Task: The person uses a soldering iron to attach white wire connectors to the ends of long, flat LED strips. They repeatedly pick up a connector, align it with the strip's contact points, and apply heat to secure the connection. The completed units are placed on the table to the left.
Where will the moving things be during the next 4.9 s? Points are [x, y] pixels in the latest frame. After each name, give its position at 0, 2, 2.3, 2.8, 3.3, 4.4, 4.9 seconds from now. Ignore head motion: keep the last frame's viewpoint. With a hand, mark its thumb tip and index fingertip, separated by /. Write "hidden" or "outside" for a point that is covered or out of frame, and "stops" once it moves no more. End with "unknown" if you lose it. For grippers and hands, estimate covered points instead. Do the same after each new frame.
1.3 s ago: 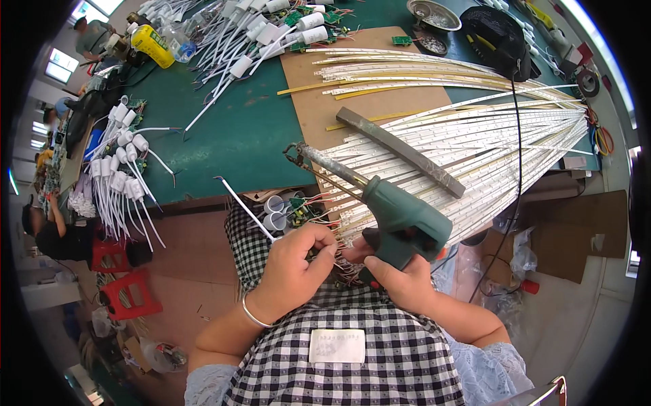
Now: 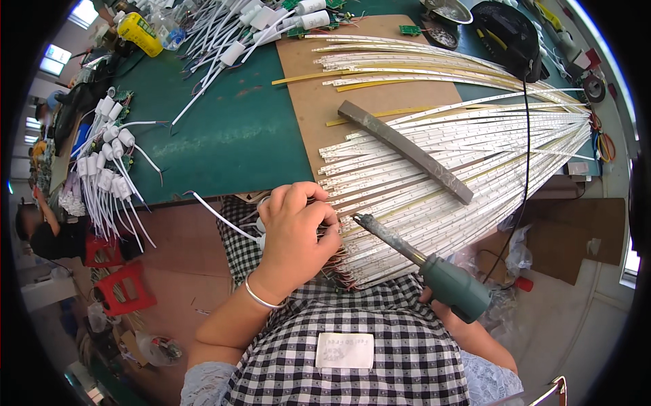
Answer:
right hand: [427, 298]/[424, 283] [422, 306]/[428, 278] [422, 307]/[426, 279] [428, 306]/[434, 270] [427, 308]/[436, 274] [429, 309]/[431, 284] [428, 308]/[432, 278]

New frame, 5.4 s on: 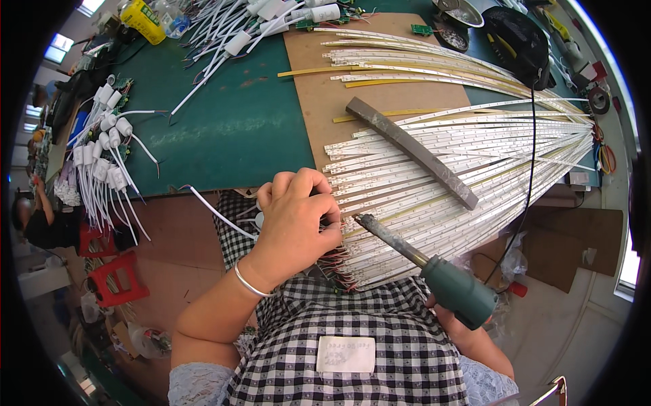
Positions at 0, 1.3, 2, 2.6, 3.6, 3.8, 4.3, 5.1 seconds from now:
green soldering gun: [433, 270] [448, 259] [427, 272] [425, 273] [434, 270] [429, 274] [439, 272] [454, 259]
left hand: [332, 226]/[328, 227] [331, 239]/[334, 232] [332, 234]/[339, 230] stops
right hand: [430, 305]/[428, 289] [444, 302]/[440, 265] [426, 310]/[434, 276] [427, 311]/[436, 278] [430, 305]/[428, 287] [428, 309]/[428, 287] [433, 306]/[431, 287] [447, 305]/[448, 265]

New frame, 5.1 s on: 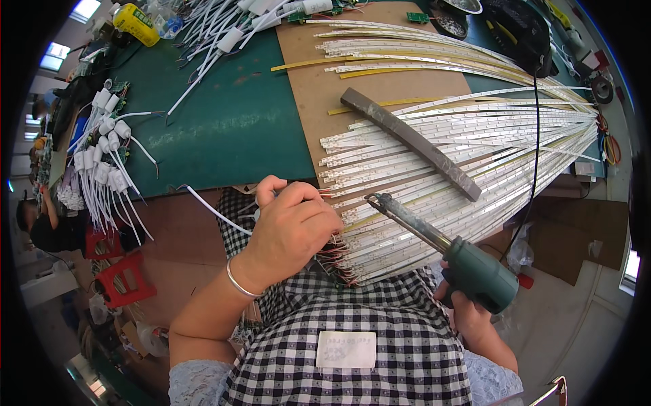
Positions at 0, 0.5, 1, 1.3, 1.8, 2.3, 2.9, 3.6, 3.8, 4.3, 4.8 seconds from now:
green soldering gun: [457, 253] [456, 252] [455, 252] [455, 252] [456, 251] [450, 254] [430, 263] [423, 269] [440, 270] [445, 263] [449, 259]
left hand: [330, 227]/[335, 227] [329, 228]/[336, 227] [332, 228]/[334, 227] [328, 232]/[334, 228] [324, 228]/[326, 225] [333, 217]/[332, 216] [333, 216]/[335, 217] [332, 217]/[337, 215] [334, 219]/[337, 214] [335, 218]/[337, 212] [331, 213]/[334, 216]
right hand: [449, 300]/[451, 258] [448, 298]/[449, 259] [448, 297]/[451, 257] [448, 298]/[450, 257] [450, 295]/[451, 256] [445, 294]/[445, 260] [428, 294]/[427, 278] [422, 304]/[433, 270] [434, 306]/[439, 269] [437, 297]/[441, 265] [436, 289]/[434, 277]

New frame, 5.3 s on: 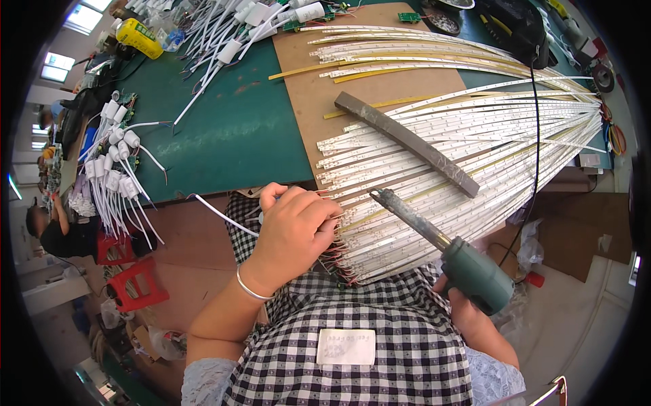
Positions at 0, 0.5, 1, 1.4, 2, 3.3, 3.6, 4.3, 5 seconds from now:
green soldering gun: [454, 252] [457, 250] [458, 249] [465, 245] [476, 236] [484, 225] [481, 231] [468, 235] [448, 251]
white connector with cable and circuit board: [259, 235] [259, 236] [267, 202] [267, 202] [267, 202] [267, 202] [267, 202] hidden hidden
white connector with cable and circuit board: [309, 12] [309, 12] [309, 12] [309, 12] [310, 11] [255, 130] [241, 121] [259, 173] [261, 182]
left hand: [329, 221]/[334, 214] [325, 233]/[332, 223] [332, 245]/[337, 226] [341, 243]/[343, 218] [304, 14]/[306, 1] [272, 156]/[275, 134] [304, 148]/[306, 138] [318, 205]/[318, 202] [326, 219]/[320, 222]
right hand: [445, 288]/[446, 262] [446, 286]/[446, 263] [451, 284]/[450, 256] [456, 285]/[455, 252] [463, 278]/[462, 245] [473, 264]/[467, 238] [470, 271]/[465, 243] [458, 281]/[459, 243] [444, 294]/[444, 257]

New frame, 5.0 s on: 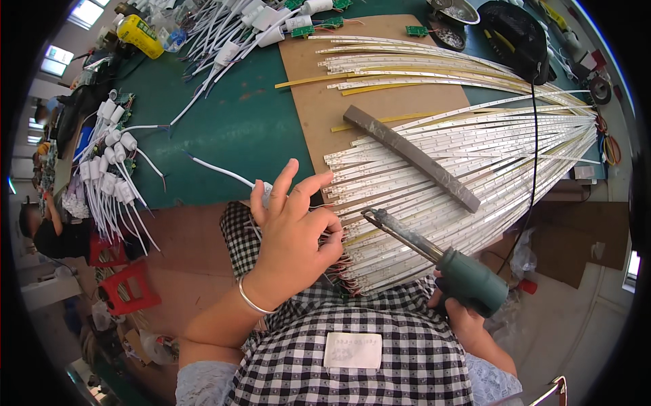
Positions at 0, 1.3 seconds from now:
white connector with cable and circuit board: [265, 193] [265, 209]

